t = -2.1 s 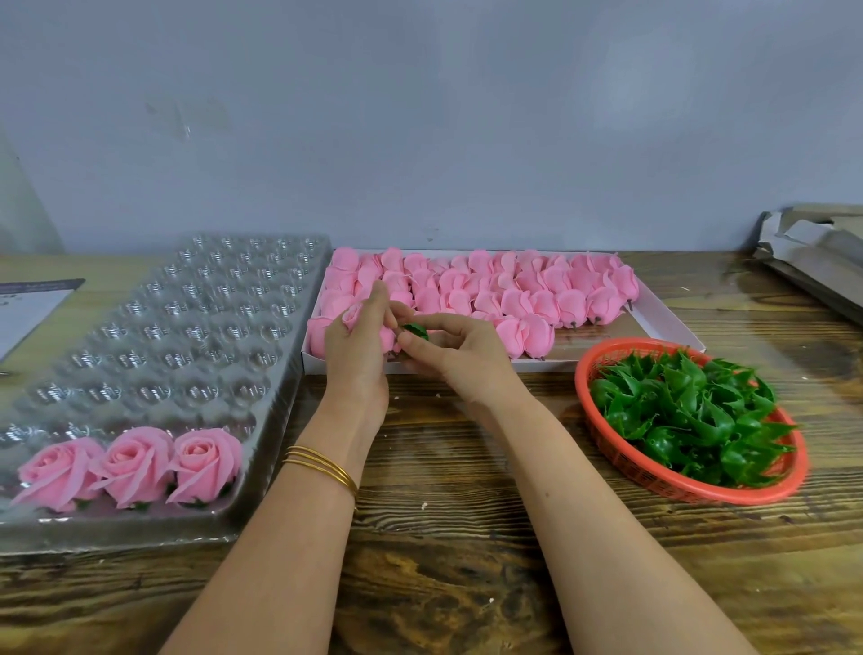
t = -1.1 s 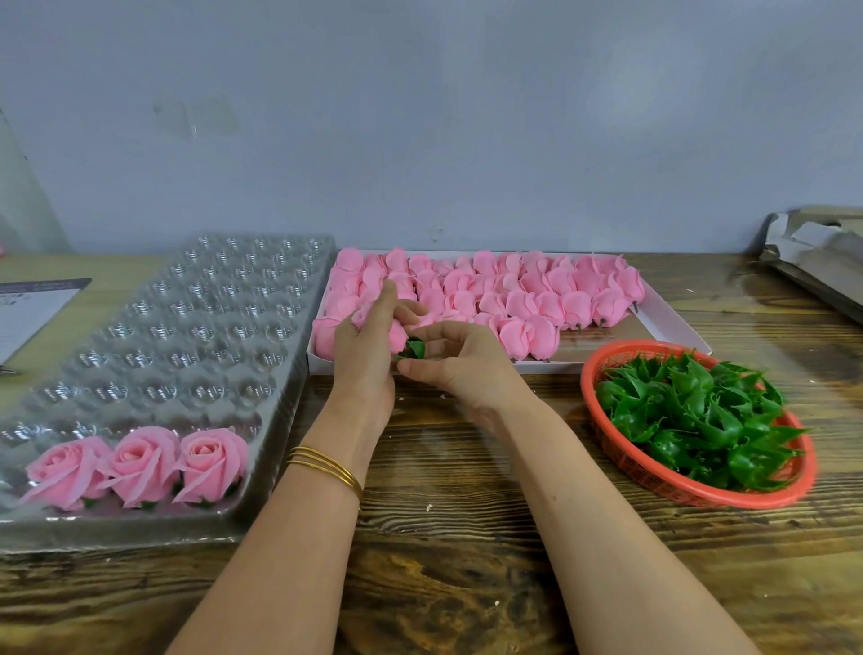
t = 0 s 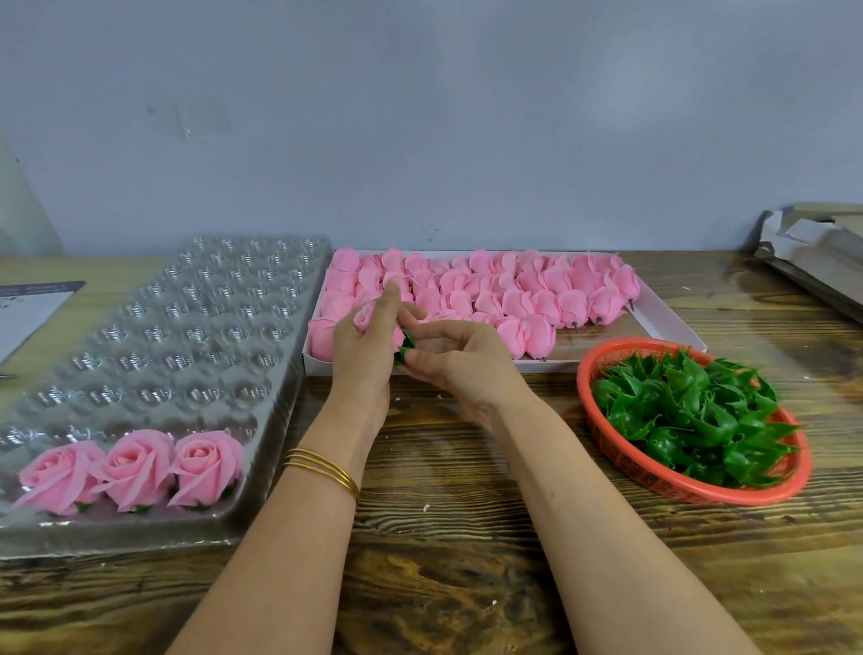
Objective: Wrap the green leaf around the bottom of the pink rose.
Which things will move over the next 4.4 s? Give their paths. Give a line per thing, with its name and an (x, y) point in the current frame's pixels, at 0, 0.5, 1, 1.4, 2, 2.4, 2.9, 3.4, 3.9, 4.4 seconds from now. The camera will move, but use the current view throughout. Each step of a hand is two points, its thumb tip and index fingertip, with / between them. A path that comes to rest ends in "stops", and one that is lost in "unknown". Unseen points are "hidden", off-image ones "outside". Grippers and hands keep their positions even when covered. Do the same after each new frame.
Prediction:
left hand: (392, 281)/(414, 327) (399, 286)/(417, 334) (398, 284)/(418, 331) (397, 284)/(417, 331) (401, 286)/(426, 324) (398, 284)/(431, 305) (407, 292)/(433, 312) (397, 286)/(406, 335) (415, 289)/(434, 302) (411, 289)/(436, 301)
right hand: (403, 363)/(401, 337) (405, 358)/(405, 342) (398, 368)/(406, 341) (390, 371)/(400, 343) (403, 360)/(403, 341) (416, 348)/(402, 339) (406, 357)/(406, 335) (406, 344)/(398, 341) (403, 352)/(390, 336) (403, 359)/(390, 338)

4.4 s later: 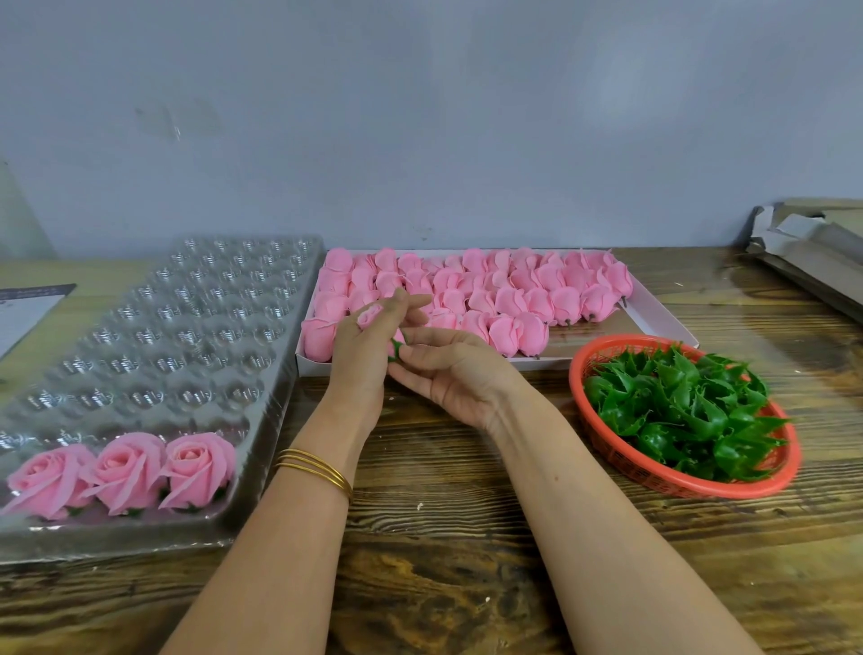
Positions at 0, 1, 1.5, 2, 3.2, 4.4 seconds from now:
pink rose bud: (375, 319) (376, 319) (375, 326) (384, 330) (395, 330) (387, 319)
left hand: (403, 288)/(428, 300) (398, 285)/(424, 294) (393, 286)/(396, 333) (397, 284)/(427, 294) (425, 276)/(442, 296) (440, 308)/(443, 322)
right hand: (396, 358)/(383, 338) (395, 359)/(386, 332) (396, 354)/(380, 337) (400, 350)/(381, 337) (399, 344)/(398, 330) (402, 339)/(390, 332)

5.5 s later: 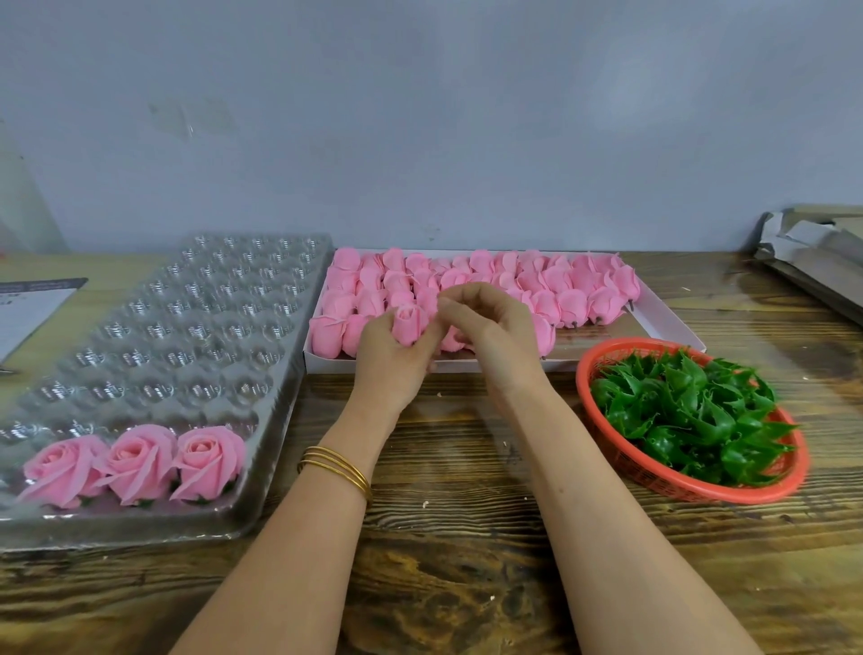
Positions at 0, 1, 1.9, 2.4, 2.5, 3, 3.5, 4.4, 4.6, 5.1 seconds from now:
pink rose bud: (409, 324) (423, 325) (407, 326) (418, 332) (421, 333) (431, 338) (419, 333) (423, 336) (420, 334) (427, 343)
left hand: (444, 307)/(442, 337) (436, 322)/(447, 335) (440, 318)/(451, 307) (451, 323)/(458, 322) (452, 328)/(459, 329) (461, 337)/(463, 337) (453, 323)/(460, 318) (455, 332)/(457, 329) (448, 336)/(458, 323) (451, 343)/(459, 343)
right hand: (439, 309)/(440, 302) (395, 322)/(398, 300) (412, 316)/(414, 311) (429, 316)/(420, 319) (429, 314)/(421, 323) (439, 309)/(438, 331) (428, 313)/(424, 310) (431, 319)/(428, 320) (433, 320)/(429, 319) (423, 306)/(424, 324)

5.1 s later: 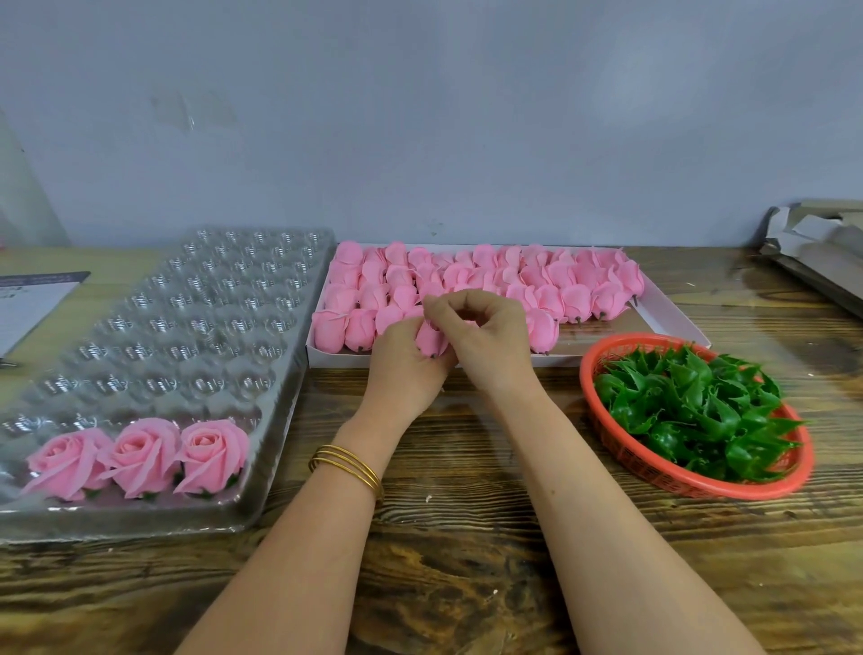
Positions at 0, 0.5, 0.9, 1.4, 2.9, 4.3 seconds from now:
left hand: (455, 338)/(462, 337) (438, 328)/(449, 345) (430, 329)/(441, 350) (440, 324)/(455, 333) (482, 377)/(472, 371) (458, 352)/(470, 349)
right hand: (427, 301)/(428, 318) (410, 313)/(413, 324) (402, 318)/(406, 307) (395, 335)/(399, 308) (423, 339)/(416, 326) (409, 301)/(403, 344)

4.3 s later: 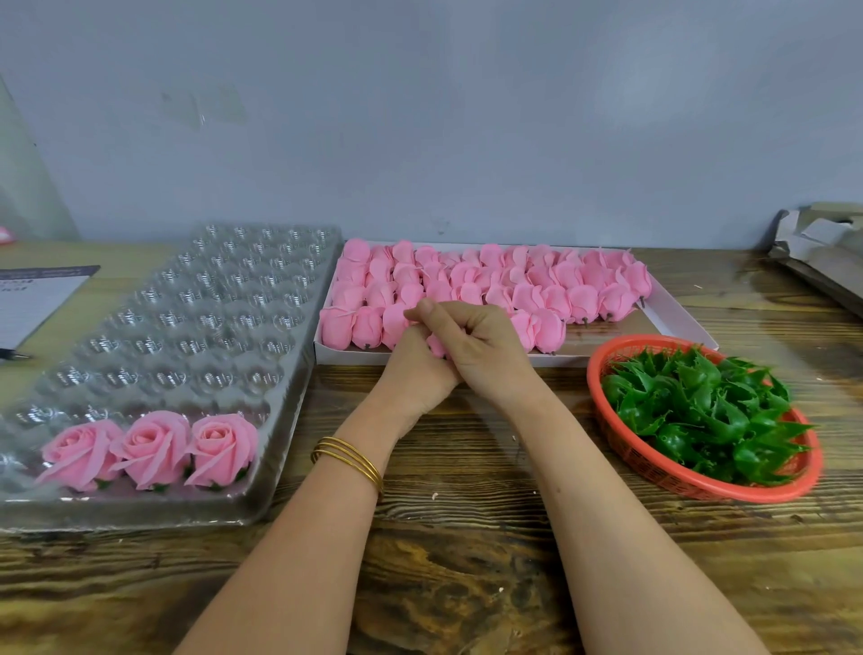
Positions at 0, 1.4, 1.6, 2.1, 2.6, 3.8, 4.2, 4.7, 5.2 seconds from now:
pink rose bud: (437, 342) (437, 341) (445, 329) (439, 325) (449, 337) (430, 321) (436, 327) (443, 330) (454, 341)
left hand: (465, 351)/(477, 347) (446, 335)/(460, 344) (447, 322)/(452, 329) (446, 320)/(459, 339) (469, 347)/(475, 347) (463, 336)/(475, 334) (470, 340)/(478, 331) (474, 347)/(487, 332) (480, 360)/(471, 355)
right hand: (418, 299)/(411, 342) (433, 298)/(429, 338) (419, 314)/(406, 326) (401, 324)/(411, 295) (454, 273)/(421, 299) (424, 326)/(413, 296) (441, 303)/(428, 308) (447, 304)/(427, 306) (445, 320)/(444, 314)

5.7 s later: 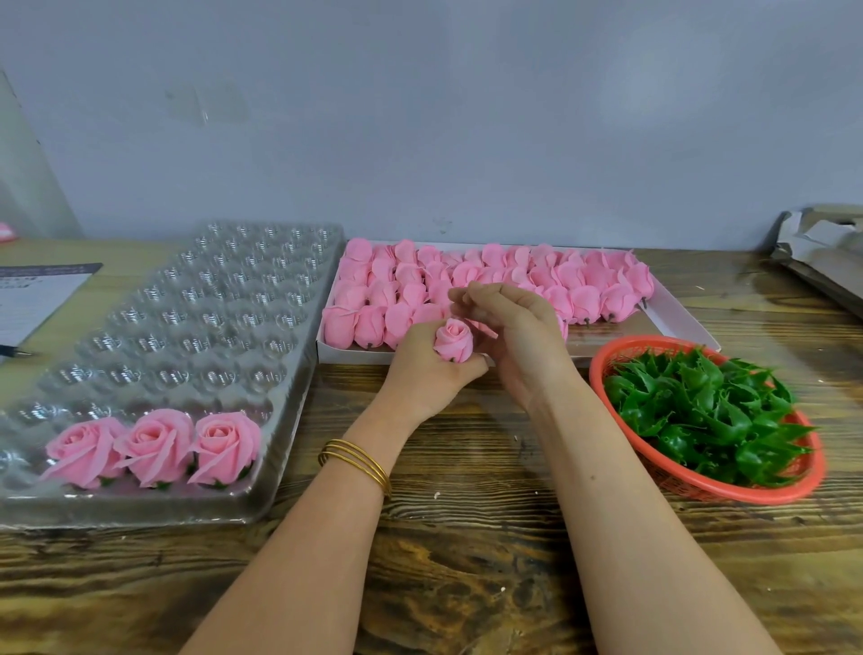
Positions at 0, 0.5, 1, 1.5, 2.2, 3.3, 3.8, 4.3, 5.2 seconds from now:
pink rose bud: (453, 340) (455, 346) (449, 343) (442, 332) (440, 326) (446, 341) (449, 337) (443, 333) (470, 358)
left hand: (488, 358)/(479, 350) (485, 361)/(489, 347) (464, 351)/(485, 352) (454, 333)/(469, 338) (448, 325)/(464, 337) (491, 352)/(499, 311) (475, 356)/(480, 350) (474, 351)/(479, 354) (502, 406)/(473, 390)
right hand: (462, 291)/(455, 298) (438, 316)/(438, 319) (435, 334)/(435, 329) (415, 318)/(420, 302) (404, 333)/(409, 304) (429, 327)/(428, 316) (423, 328)/(423, 312) (420, 331)/(418, 309) (449, 314)/(437, 329)

